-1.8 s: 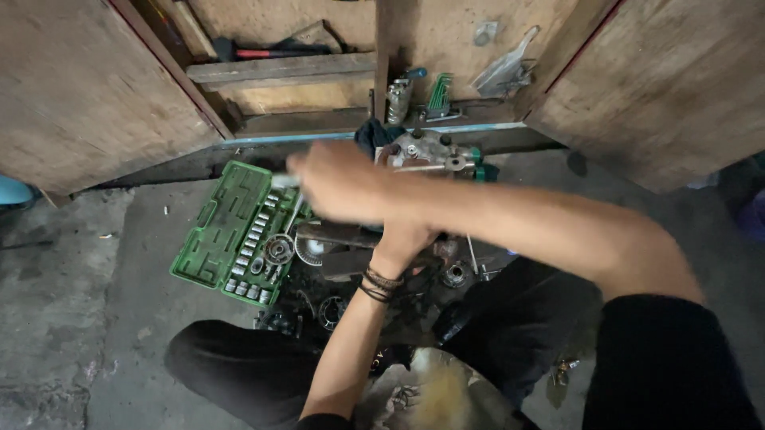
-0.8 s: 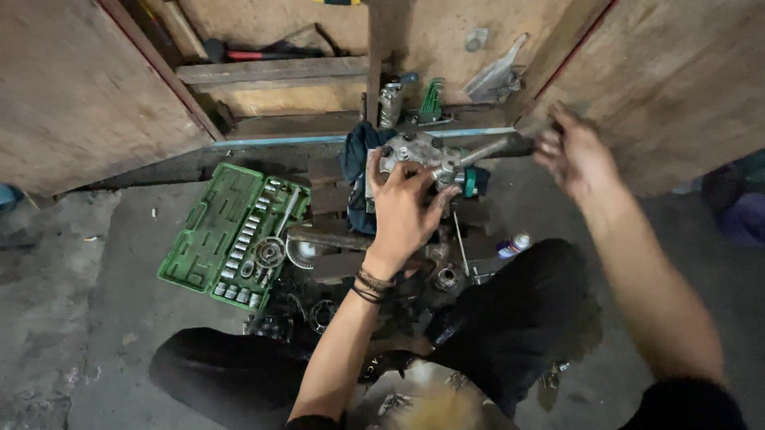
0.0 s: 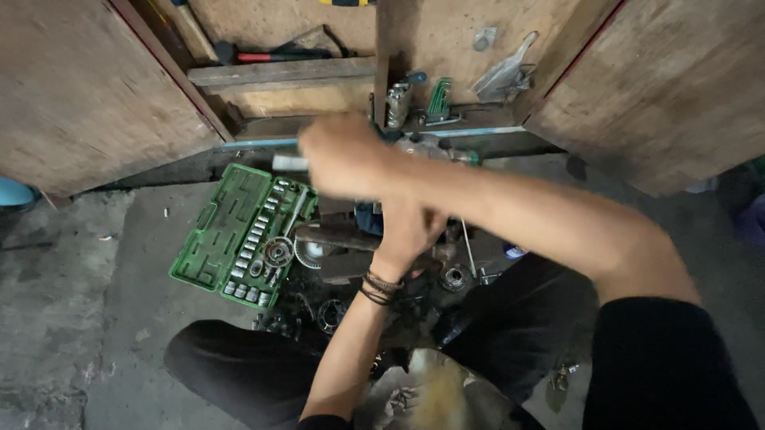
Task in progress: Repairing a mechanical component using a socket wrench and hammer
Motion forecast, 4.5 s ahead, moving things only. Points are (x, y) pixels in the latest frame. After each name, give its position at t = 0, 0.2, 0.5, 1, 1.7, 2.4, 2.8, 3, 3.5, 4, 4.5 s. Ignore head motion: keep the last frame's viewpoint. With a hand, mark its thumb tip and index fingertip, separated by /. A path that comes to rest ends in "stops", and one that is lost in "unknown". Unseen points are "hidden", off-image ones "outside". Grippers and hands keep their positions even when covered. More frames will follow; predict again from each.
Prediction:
long silver socket wrench: (341, 164) (381, 232) (440, 272) (535, 223) (432, 110) (374, 223) (482, 269) (534, 234) (471, 116) (370, 142) (427, 270)
left hand: (454, 197)/(438, 208) (469, 198)/(446, 188) (463, 197)/(449, 181) (464, 195)/(447, 190) (459, 193)/(441, 179) (459, 197)/(441, 191) (456, 201)/(446, 183) (466, 197)/(447, 185) (464, 196)/(444, 183) (460, 196)/(443, 187) (459, 191)/(444, 191)
right hand: (324, 168)/(332, 169) (349, 267)/(345, 264) (447, 359)/(427, 328) (599, 263)/(578, 242) (438, 83)/(421, 86) (330, 267)/(332, 254) (484, 340)/(483, 317) (573, 268)/(571, 255) (484, 75)/(474, 72) (335, 128)/(337, 118) (427, 330)/(405, 320)

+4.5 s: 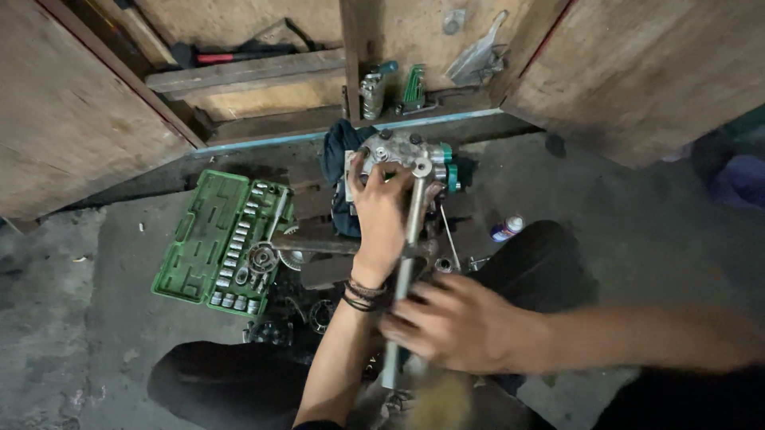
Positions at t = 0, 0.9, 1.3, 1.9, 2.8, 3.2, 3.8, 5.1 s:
long silver socket wrench: (406, 269) (456, 111) (362, 119) (387, 261) (464, 106) (357, 121) (346, 214) (408, 108)
right hand: (411, 330)/(387, 322) (474, 62)/(462, 64) (335, 101)/(343, 96) (384, 308)/(355, 291) (475, 62)/(463, 64) (333, 104)/(341, 99) (310, 244)/(319, 243) (399, 81)/(398, 86)

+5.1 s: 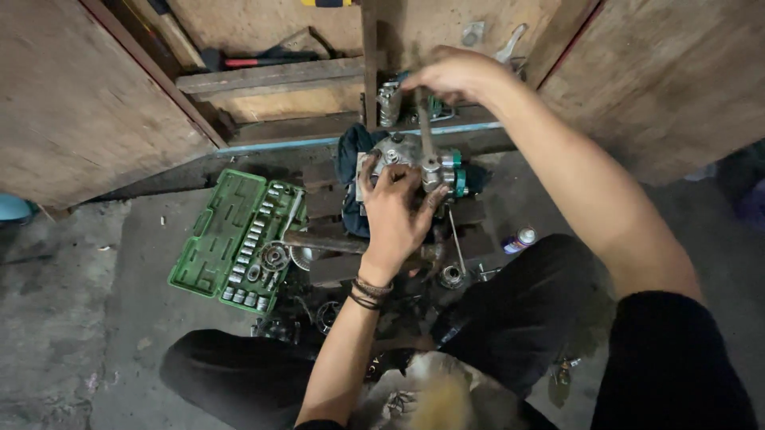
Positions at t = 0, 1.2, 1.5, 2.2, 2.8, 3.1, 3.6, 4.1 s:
long silver socket wrench: (423, 112) (530, 230) (508, 142) (361, 136) (401, 258) (492, 246) (491, 118) (393, 106)
right hand: (415, 85)/(414, 90) (567, 258)/(556, 250) (536, 115)/(528, 132) (348, 123)/(341, 119) (391, 298)/(384, 283) (495, 286)/(503, 280) (522, 80)/(515, 87) (378, 91)/(389, 84)

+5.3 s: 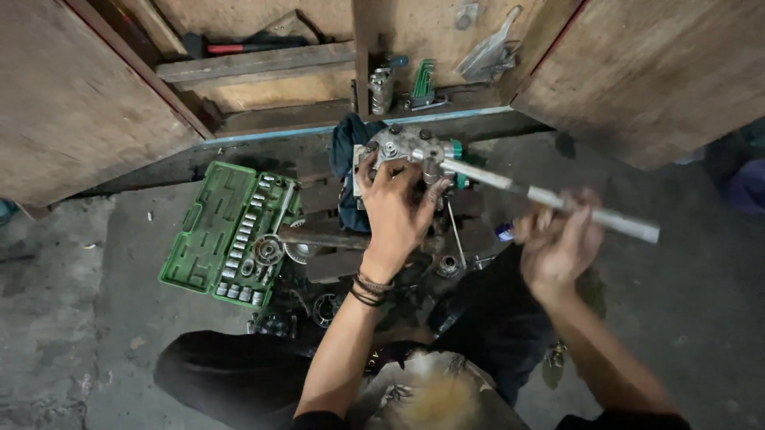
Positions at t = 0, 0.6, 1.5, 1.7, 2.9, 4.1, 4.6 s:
long silver socket wrench: (528, 192) (452, 85) (509, 74) (531, 104) (566, 178) (563, 199) (527, 172)
left hand: (449, 181)/(426, 178) (438, 180)/(416, 171) (438, 193)/(430, 176) (440, 191)/(432, 175) (385, 153)/(377, 135) (359, 220)/(352, 202) (344, 221)/(335, 201)
right hand: (583, 209)/(573, 198) (464, 31)/(464, 52) outside/(544, 31) (554, 43)/(565, 72) (607, 145)/(609, 166) (605, 183)/(602, 196) (588, 155)/(579, 168)

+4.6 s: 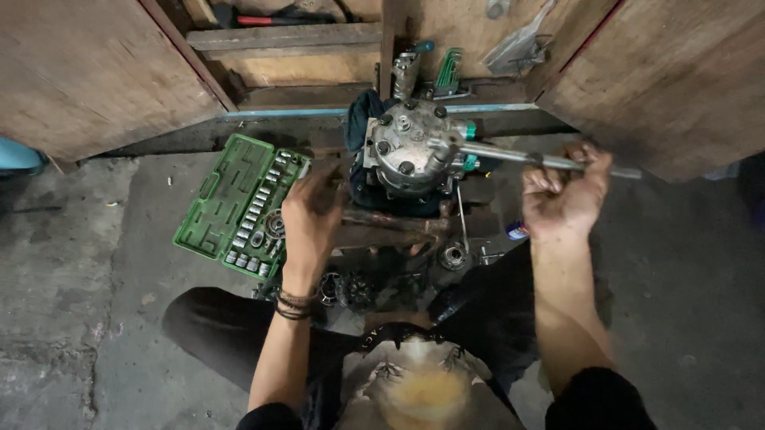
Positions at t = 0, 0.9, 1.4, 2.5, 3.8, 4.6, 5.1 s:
long silver socket wrench: (538, 159) (503, 186) (492, 198) (294, 139) (442, 92) (343, 225) (487, 218)
left hand: (349, 190)/(342, 170) (405, 169)/(403, 153) (407, 172)/(403, 158) (401, 189)/(397, 163) (406, 175)/(393, 145) (396, 188)/(399, 149) (418, 179)/(397, 161)
right hand: (603, 146)/(592, 159) (562, 180)/(543, 195) (578, 226)/(550, 221) (279, 130)/(274, 128) (459, 39)/(457, 42) (307, 277)/(298, 270) (547, 273)/(542, 265)

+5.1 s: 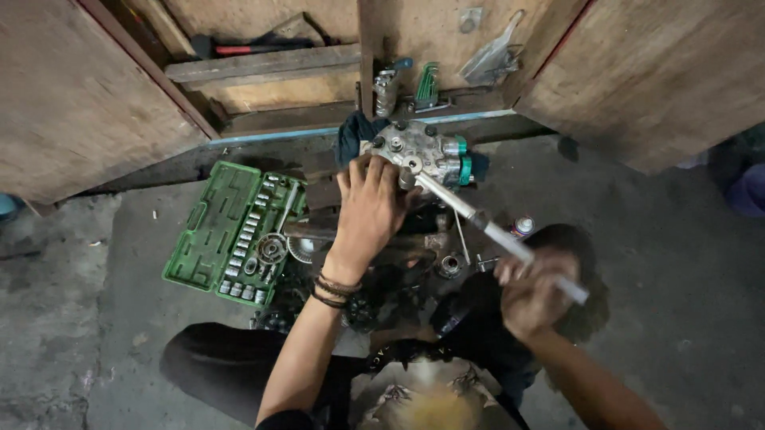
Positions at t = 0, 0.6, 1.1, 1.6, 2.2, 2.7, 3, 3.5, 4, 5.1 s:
long silver socket wrench: (488, 227) (410, 94) (283, 168) (410, 264) (470, 134) (364, 102) (315, 157) (356, 287) (468, 245) (481, 143)
left hand: (417, 195)/(395, 180) (409, 191)/(386, 173) (397, 202)/(389, 170) (399, 191)/(395, 167) (417, 192)/(392, 178) (408, 190)/(389, 163) (397, 196)/(389, 179) (418, 188)/(396, 184) (422, 198)/(390, 176) (398, 165)/(392, 137)
right hand: (552, 276)/(545, 269) (396, 52)/(424, 33) (260, 153)/(264, 167) (398, 334)/(398, 320) (514, 97)/(519, 108) (339, 60)/(349, 50) (274, 137)/(272, 129) (328, 301)/(316, 294) (444, 261)/(449, 262) (525, 122)/(522, 116)

